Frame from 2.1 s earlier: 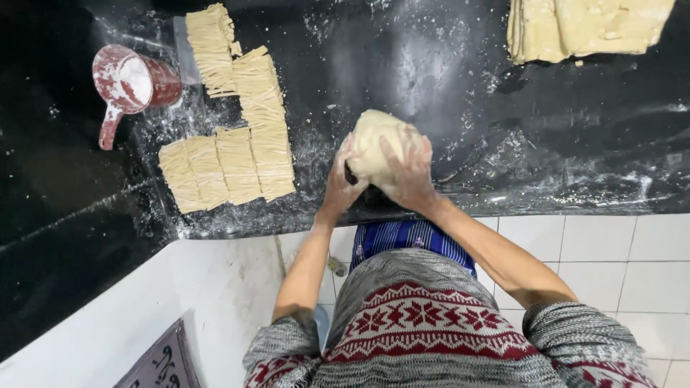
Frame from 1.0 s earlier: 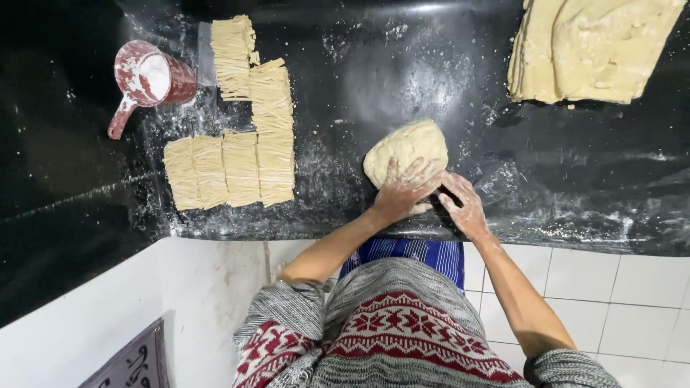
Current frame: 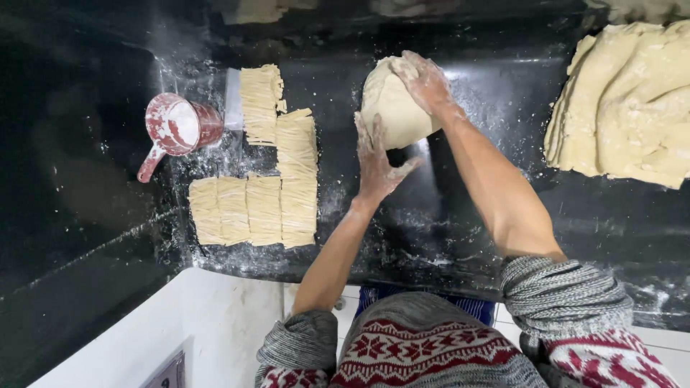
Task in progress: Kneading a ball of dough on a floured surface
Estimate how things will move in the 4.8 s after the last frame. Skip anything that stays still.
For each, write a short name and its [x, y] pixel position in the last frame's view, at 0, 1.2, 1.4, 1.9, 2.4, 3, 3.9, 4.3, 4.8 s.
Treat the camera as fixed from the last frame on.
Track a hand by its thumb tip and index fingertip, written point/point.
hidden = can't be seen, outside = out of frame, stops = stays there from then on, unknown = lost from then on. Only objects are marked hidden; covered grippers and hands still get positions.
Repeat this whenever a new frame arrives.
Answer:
ball of pale dough: [399, 103] [422, 184] [406, 219] [386, 244] [367, 195] [395, 112] [504, 155] [466, 218] [466, 210]
left hand: [423, 160]/[375, 115] [408, 249]/[418, 243] [368, 207]/[365, 182] [367, 222]/[350, 208] [395, 221]/[341, 190] [471, 59]/[461, 51] [546, 208]/[548, 180] [416, 233]/[416, 222] [470, 216]/[476, 177]
right hand: [394, 63]/[404, 52] [404, 202]/[409, 158] [363, 281]/[378, 241] [379, 290]/[389, 247] [363, 136]/[369, 131] [366, 140]/[361, 118] [569, 144]/[579, 123] [427, 227]/[449, 195] [444, 254]/[498, 223]

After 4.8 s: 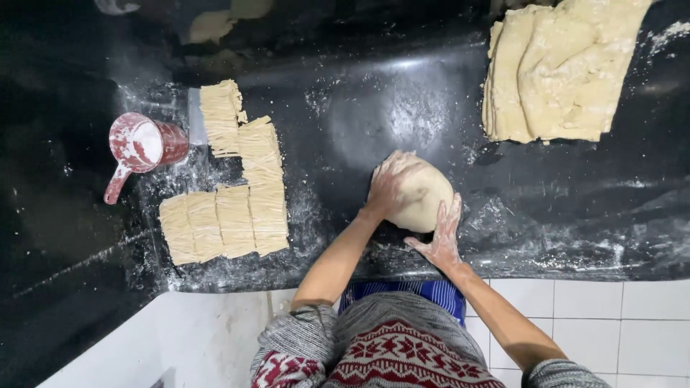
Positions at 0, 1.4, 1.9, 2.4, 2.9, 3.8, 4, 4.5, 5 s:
ball of pale dough: [416, 194] [444, 164] [433, 220] [398, 212] [446, 218] [474, 194] [433, 211] [384, 231] [409, 238]
left hand: [423, 200]/[421, 163] [475, 194]/[486, 167] [405, 256]/[409, 246] [368, 211]/[362, 200] [468, 260]/[498, 231] [456, 170]/[460, 150] [451, 217]/[447, 183] [334, 244]/[333, 225] [415, 262]/[406, 218]
right hand: [403, 239]/[443, 199] [491, 183]/[486, 186] [424, 217]/[429, 195] [357, 216]/[361, 199] [518, 225]/[533, 206] [414, 233]/[471, 199] [393, 286]/[390, 261] [347, 242]/[362, 209] [466, 252]/[461, 240]

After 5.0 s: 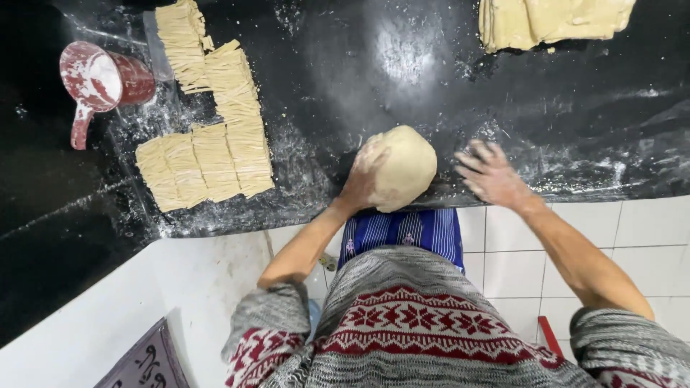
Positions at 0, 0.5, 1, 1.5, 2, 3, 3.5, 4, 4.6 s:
ball of pale dough: [398, 168] [463, 150] [355, 174] [339, 113] [351, 100] [357, 57] [393, 95] [371, 70] [369, 93]
left hand: [404, 194]/[395, 146] [507, 188]/[527, 141] [311, 192]/[308, 172] [377, 137]/[368, 94] [408, 115]/[403, 100] [339, 46]/[325, 14] [439, 129]/[445, 120] [386, 97]/[370, 37] [388, 128]/[374, 98]
right hand: [460, 182]/[455, 170] [553, 143]/[543, 118] [342, 195]/[348, 148] [379, 80]/[373, 72] [349, 84]/[350, 48] [372, 16]/[364, 15] [451, 134]/[449, 137] [350, 19]/[356, 10] [365, 95]/[366, 53]

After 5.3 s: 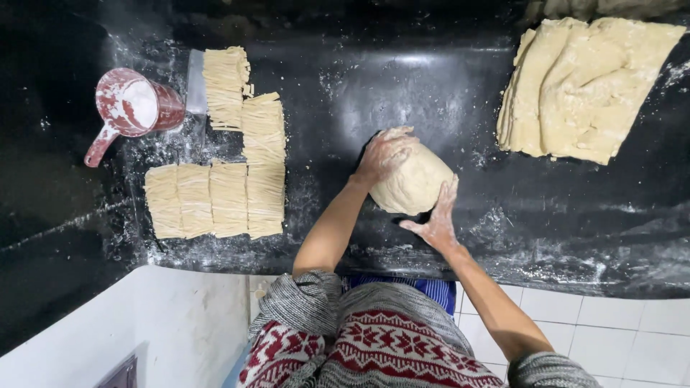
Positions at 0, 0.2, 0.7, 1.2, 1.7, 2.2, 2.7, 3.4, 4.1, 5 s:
ball of pale dough: [411, 177] [405, 160] [401, 130] [416, 190] [392, 186] [396, 164] [399, 206] [397, 177] [398, 171] [392, 168]
left hand: [411, 153]/[418, 139] [395, 116]/[400, 101] [359, 122]/[360, 97] [427, 181]/[411, 155] [382, 176]/[372, 156] [383, 139]/[363, 122] [392, 226]/[381, 184] [367, 137]/[366, 135] [395, 155]/[380, 138] [358, 153]/[370, 141]
right hand: [397, 224]/[444, 178] [393, 177]/[437, 136] [375, 131]/[378, 88] [440, 242]/[438, 231] [386, 179]/[404, 152] [398, 132]/[405, 115] [404, 225]/[419, 196] [387, 177]/[414, 147] [398, 169]/[416, 135] [406, 152]/[423, 132]

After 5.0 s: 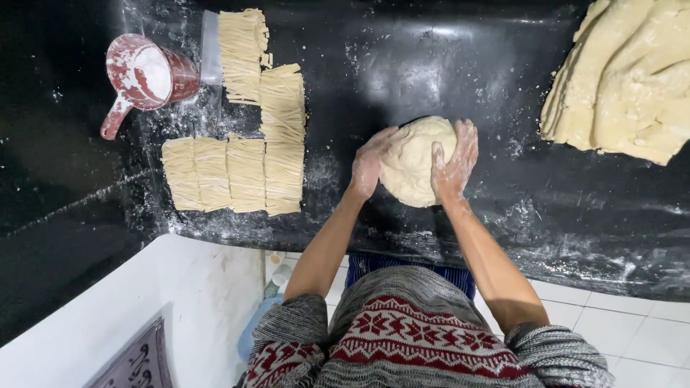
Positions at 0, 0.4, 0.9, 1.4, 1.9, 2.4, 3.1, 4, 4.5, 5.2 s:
ball of pale dough: [418, 161] [425, 156] [425, 193] [427, 208] [432, 192] [431, 160] [426, 204] [418, 207] [429, 184] [430, 188]
left hand: [383, 144]/[397, 129] [416, 131]/[400, 104] [421, 224]/[417, 172] [404, 231]/[399, 192] [429, 214]/[415, 169] [423, 157]/[404, 112] [410, 241]/[409, 187] [415, 235]/[421, 215] [426, 223]/[411, 168] [412, 210]/[395, 179]
right hand: [436, 144]/[457, 123] [433, 123]/[441, 108] [442, 218]/[453, 196] [449, 248]/[457, 225] [416, 239]/[450, 190] [435, 172]/[444, 112] [425, 241]/[442, 200] [419, 208]/[455, 180] [427, 153]/[446, 139] [436, 168]/[445, 142]

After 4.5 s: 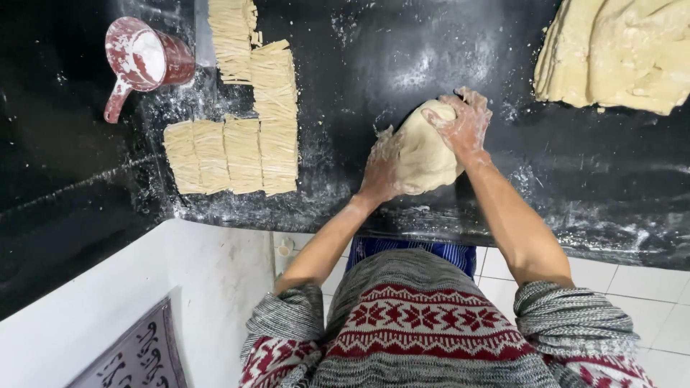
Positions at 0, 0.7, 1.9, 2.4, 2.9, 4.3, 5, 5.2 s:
ball of pale dough: [425, 148] [426, 152] [446, 148] [445, 125] [426, 165] [410, 115] [417, 129] [412, 157]
left hand: [424, 190]/[405, 132] [409, 176]/[391, 147] [462, 147]/[448, 98] [451, 84]/[439, 40] [411, 184]/[407, 145] [412, 98]/[412, 70] [399, 128]/[375, 106] [397, 189]/[375, 164]
right hand: [421, 114]/[440, 100] [431, 130]/[439, 103] [421, 187]/[472, 136] [439, 130]/[462, 93] [410, 204]/[432, 146] [405, 154]/[448, 103] [452, 159]/[443, 114] [447, 189]/[437, 152]

